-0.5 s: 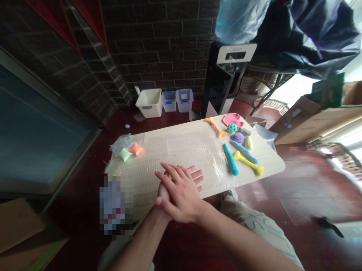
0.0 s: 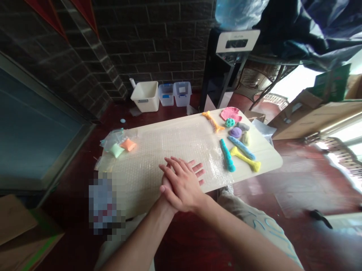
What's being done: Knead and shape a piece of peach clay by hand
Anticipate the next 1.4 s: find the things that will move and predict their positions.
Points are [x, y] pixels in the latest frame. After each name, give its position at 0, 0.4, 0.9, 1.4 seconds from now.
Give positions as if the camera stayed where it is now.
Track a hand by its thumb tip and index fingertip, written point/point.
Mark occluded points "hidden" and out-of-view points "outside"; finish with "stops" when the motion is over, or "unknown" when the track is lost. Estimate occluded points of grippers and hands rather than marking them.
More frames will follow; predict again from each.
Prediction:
peach clay piece: hidden hidden [180, 171] [175, 166]
left hand: [176, 168]/[180, 152] [173, 170]/[180, 155] [175, 160]/[180, 160] [156, 152]/[174, 151]
right hand: [159, 189]/[158, 165] [148, 201]/[147, 174] [182, 156]/[181, 154] [179, 158]/[179, 163]

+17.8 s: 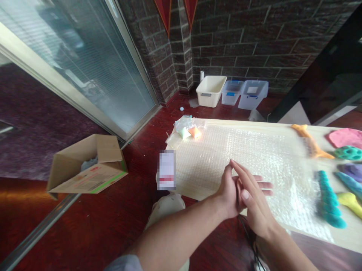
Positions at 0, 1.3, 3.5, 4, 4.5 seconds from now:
peach clay piece: hidden hidden [238, 188] [239, 190] [245, 184]
right hand: [241, 191]/[233, 164] [241, 194]/[237, 164] [235, 194]/[230, 166] [233, 197]/[231, 166] [240, 189]/[241, 169]

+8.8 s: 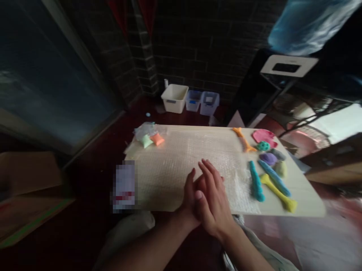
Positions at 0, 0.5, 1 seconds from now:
right hand: [195, 192]/[197, 164] [185, 197]/[181, 172] [202, 172]/[196, 157]

